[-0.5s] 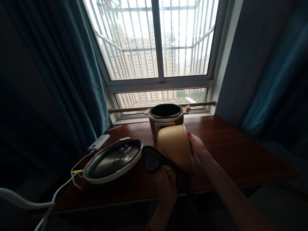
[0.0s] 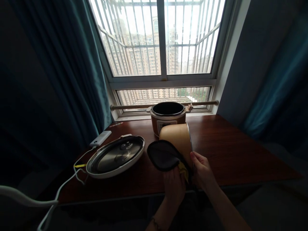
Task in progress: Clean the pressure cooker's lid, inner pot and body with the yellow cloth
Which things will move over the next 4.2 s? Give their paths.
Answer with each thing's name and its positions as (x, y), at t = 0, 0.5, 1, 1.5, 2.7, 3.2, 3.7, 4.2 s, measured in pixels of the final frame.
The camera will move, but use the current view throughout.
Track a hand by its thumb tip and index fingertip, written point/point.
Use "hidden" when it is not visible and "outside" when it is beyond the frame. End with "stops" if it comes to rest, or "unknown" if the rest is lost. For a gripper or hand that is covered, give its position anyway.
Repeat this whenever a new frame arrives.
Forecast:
yellow cloth with black trim: (167, 158) (164, 164) (161, 169) (173, 168) (163, 169) (164, 171) (171, 175) (159, 171)
golden inner pot: (177, 143) (176, 148) (176, 150) (175, 146) stops
right hand: (190, 154)/(185, 156) (189, 148)/(182, 148) (189, 149)/(184, 147) (190, 165)/(188, 172) (196, 162)/(189, 161) (193, 159)/(189, 163) (193, 148)/(185, 148) (194, 168)/(190, 158)

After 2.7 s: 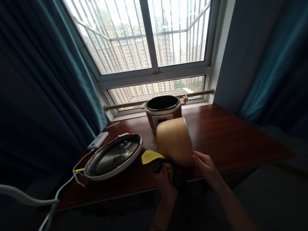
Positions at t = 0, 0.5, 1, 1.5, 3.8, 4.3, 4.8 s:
yellow cloth with black trim: (161, 164) (163, 166) (170, 169) (158, 166) (170, 148) (170, 156) (165, 157)
golden inner pot: (175, 141) (172, 141) (172, 140) (173, 141) (192, 151) (186, 160) (185, 161)
left hand: (173, 173)/(165, 163) (179, 171)/(176, 162) (183, 172)/(182, 161) (173, 171)/(166, 161) (178, 163)/(178, 148) (177, 178)/(181, 163) (170, 177)/(174, 163)
right hand: (192, 155)/(186, 154) (188, 152)/(185, 156) (187, 141)/(179, 142) (190, 160)/(186, 150) (211, 162)/(209, 157) (198, 177)/(193, 173) (208, 185)/(205, 181)

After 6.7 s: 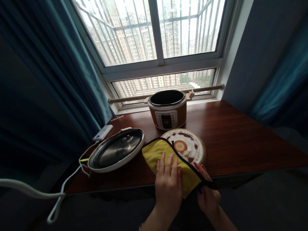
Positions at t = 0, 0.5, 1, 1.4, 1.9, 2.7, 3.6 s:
yellow cloth with black trim: (171, 164) (188, 165) (193, 150) (196, 147) (171, 143) (200, 135) (182, 156)
left hand: (178, 173)/(180, 160) (167, 160)/(164, 145) (161, 159)/(151, 151) (161, 159)/(154, 151) stops
right hand: (198, 186)/(196, 170) (209, 180)/(204, 161) (186, 158)/(180, 149) (187, 133)/(185, 127) (159, 135)/(157, 136) (193, 126)/(187, 133) (174, 174)/(168, 165)

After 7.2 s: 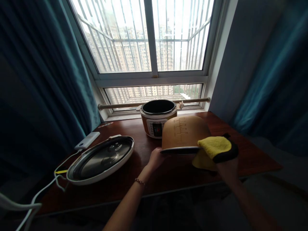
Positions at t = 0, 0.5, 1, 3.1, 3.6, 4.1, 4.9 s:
yellow cloth with black trim: hidden (245, 123) hidden hidden hidden (131, 160) (176, 180)
golden inner pot: hidden (231, 140) (240, 146) (230, 148) stops
round pressure cooker lid: (102, 160) (102, 160) (102, 160) (102, 160) (100, 160) (104, 161) (152, 170)

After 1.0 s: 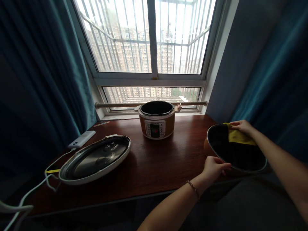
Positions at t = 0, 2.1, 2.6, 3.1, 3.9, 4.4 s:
yellow cloth with black trim: hidden hidden hidden (127, 160) (172, 182) (175, 182)
golden inner pot: (233, 150) (224, 150) stops
round pressure cooker lid: (96, 160) (96, 160) (95, 160) (100, 161) (148, 171) (153, 171)
left hand: (233, 164)/(229, 168) (108, 195)/(112, 190) (73, 187)/(77, 185) (76, 184)/(71, 184) (123, 193)/(121, 185) (127, 191)/(126, 183)

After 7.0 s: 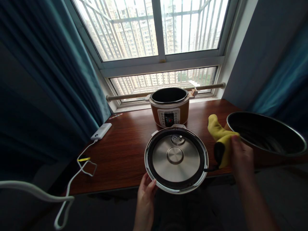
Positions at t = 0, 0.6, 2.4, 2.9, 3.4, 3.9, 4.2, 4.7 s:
yellow cloth with black trim: (221, 139) (170, 164) (182, 146) (163, 157) (158, 139) (163, 132) (160, 146) (195, 156)
left hand: (156, 177)/(152, 171) (159, 177)/(154, 171) (159, 176)/(154, 168) (162, 177)/(155, 168) (161, 178)/(155, 168) (161, 177)/(155, 168) (159, 175)/(154, 168) (159, 174)/(155, 166)
right hand: (231, 135)/(222, 138) (173, 184)/(172, 184) (186, 154)/(185, 151) (161, 155)/(159, 154) (164, 139)/(160, 140) (164, 139)/(160, 136) (161, 159)/(160, 160) (190, 161)/(191, 160)

